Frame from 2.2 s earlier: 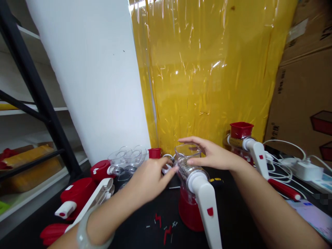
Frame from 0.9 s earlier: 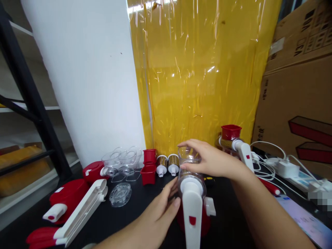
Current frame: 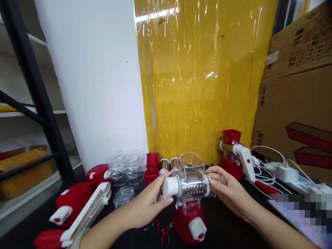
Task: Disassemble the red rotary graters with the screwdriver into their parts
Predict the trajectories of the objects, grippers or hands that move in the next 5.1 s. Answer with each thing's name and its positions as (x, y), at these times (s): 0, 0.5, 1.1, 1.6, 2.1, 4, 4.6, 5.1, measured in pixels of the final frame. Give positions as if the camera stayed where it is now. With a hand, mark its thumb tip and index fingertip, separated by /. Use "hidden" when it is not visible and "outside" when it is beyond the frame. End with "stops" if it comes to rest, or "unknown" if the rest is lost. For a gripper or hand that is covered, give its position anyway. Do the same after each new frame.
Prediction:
white crank handle with red grip: (169, 188) (171, 185) (170, 184) (171, 185) (137, 178) outside outside (129, 227)
metal grater drum with white ends: (194, 185) (192, 185) (192, 184) (193, 185) (207, 176) (189, 164) (186, 164) (182, 164)
clear plastic grater housing: (192, 174) (193, 174) (195, 175) (198, 177) (214, 169) (203, 184) stops
red grater base with white knob: (189, 221) (190, 223) (191, 221) (191, 222) (194, 213) (193, 223) stops
left hand: (171, 198)/(173, 172) (176, 186)/(172, 183) (174, 184)/(173, 185) (173, 183)/(174, 183) (142, 162)/(144, 167) (141, 210)/(142, 197) (140, 211)/(142, 198) (143, 205)/(148, 195)
right hand: (208, 182)/(209, 178) (201, 199)/(189, 187) (201, 196)/(192, 187) (202, 197)/(193, 186) (214, 187)/(206, 178) (185, 159)/(189, 157) unknown

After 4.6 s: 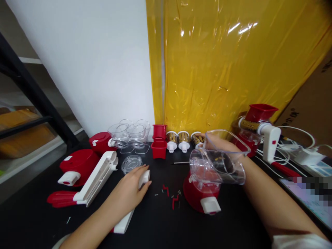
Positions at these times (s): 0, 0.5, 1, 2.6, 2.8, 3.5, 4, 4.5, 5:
white crank handle with red grip: (126, 219) (138, 193) stops
clear plastic grater housing: (218, 161) (218, 161) (218, 161) (217, 154) (223, 153) (221, 136) (218, 138) (213, 138) (213, 140)
red grater base with white knob: (201, 193) (201, 193) (201, 193) (205, 191) (204, 188) stops
left hand: (149, 180)/(149, 167) (151, 175)/(155, 165) (196, 203)/(193, 172) (194, 206)/(193, 179) (194, 205)/(192, 178) (192, 204)/(193, 178) (192, 203)/(194, 178) (192, 203)/(193, 178) (209, 205)/(202, 159)

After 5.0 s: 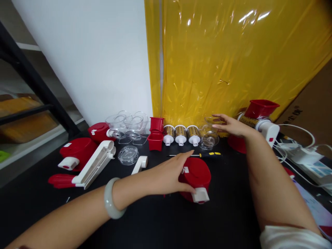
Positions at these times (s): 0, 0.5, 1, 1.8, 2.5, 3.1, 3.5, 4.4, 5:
white crank handle with red grip: (138, 167) (138, 167) (138, 167) (138, 167) (138, 167) (138, 167) (126, 193) (128, 175) (137, 189)
red grater base with white knob: (195, 178) (179, 174) (58, 129) (91, 121) (91, 122) stops
black and yellow screwdriver: (200, 155) (200, 155) (200, 155) (200, 155) (200, 155) (200, 155) (200, 155) (217, 154) (219, 160)
left hand: (196, 195)/(194, 153) (176, 194)/(174, 152) (61, 131)/(48, 113) (78, 122)/(93, 110) (95, 117)/(92, 111) (110, 125)/(108, 110) (143, 181)/(137, 165) (141, 160)/(142, 144) (150, 179)/(148, 170)
right hand: (212, 126)/(210, 116) (222, 121)/(220, 108) unknown

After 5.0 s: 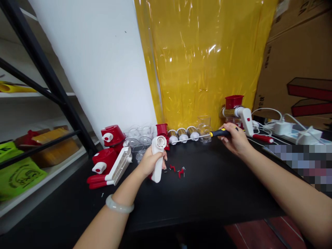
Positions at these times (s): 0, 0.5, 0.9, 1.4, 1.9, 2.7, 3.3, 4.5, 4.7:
white crank handle with red grip: (158, 165) (161, 165) (161, 165) (160, 164) (159, 159) (159, 166) (159, 166) (159, 172) (159, 171)
black and yellow screwdriver: (210, 134) (208, 136) (207, 136) (205, 137) (203, 138) (203, 139) (203, 139) (201, 141) (200, 141)
right hand: (223, 125)/(225, 130) (221, 125)/(222, 131) (220, 127)/(222, 130) (218, 128)/(218, 133) (216, 127)/(220, 140) (214, 130)/(219, 139) (214, 131)/(219, 138) (213, 136)/(214, 136) (213, 138)/(213, 135)

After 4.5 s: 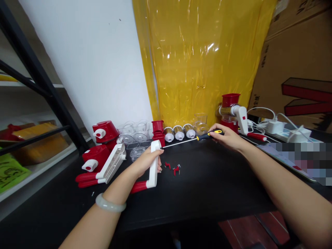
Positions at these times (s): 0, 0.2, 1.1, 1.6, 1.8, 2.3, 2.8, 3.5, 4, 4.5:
white crank handle with red grip: (154, 169) (153, 169) (155, 170) (155, 171) (155, 168) (154, 167) (154, 169) (154, 161) (154, 166) (154, 156)
left hand: (165, 151)/(160, 152) (164, 151)/(159, 151) (165, 153)/(160, 151) (167, 154)/(161, 155) (165, 151)/(159, 149) (162, 155)/(158, 150) (162, 154)/(159, 149) (159, 153)/(157, 148) stops
right hand: (209, 134)/(211, 133) (209, 136)/(209, 133) (204, 133)/(211, 144) (206, 134)/(209, 138) (204, 133)/(209, 141) (205, 134)/(212, 146) (209, 133)/(215, 140) (207, 129)/(212, 139) (207, 132)/(210, 133) (204, 135)/(209, 149)

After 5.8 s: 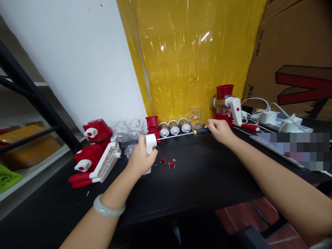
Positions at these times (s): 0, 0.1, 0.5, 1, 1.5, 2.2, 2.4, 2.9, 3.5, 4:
white crank handle with red grip: (149, 154) (149, 159) (151, 160) (148, 157) (148, 162) (148, 161) (148, 162) (149, 153) (148, 159) (148, 162)
black and yellow screwdriver: (195, 132) (195, 131) (194, 132) (194, 133) (193, 129) (191, 129) (192, 130) (187, 126) (187, 134) (189, 135)
left hand: (154, 150)/(150, 144) (154, 150)/(151, 144) (154, 149)/(152, 142) (152, 150)/(149, 143) (153, 150)/(152, 144) (152, 150)/(151, 142) (153, 151)/(152, 143) (155, 143)/(154, 139) (153, 146)/(151, 144) (154, 150)/(152, 147)
right hand: (206, 121)/(208, 131) (207, 122)/(209, 129) (205, 119)/(204, 128) (204, 123)/(207, 134) (206, 119)/(207, 120) (206, 126)/(206, 118) (205, 125)/(206, 120) (193, 120)/(198, 122) (196, 124)/(198, 129) (199, 123)/(198, 131)

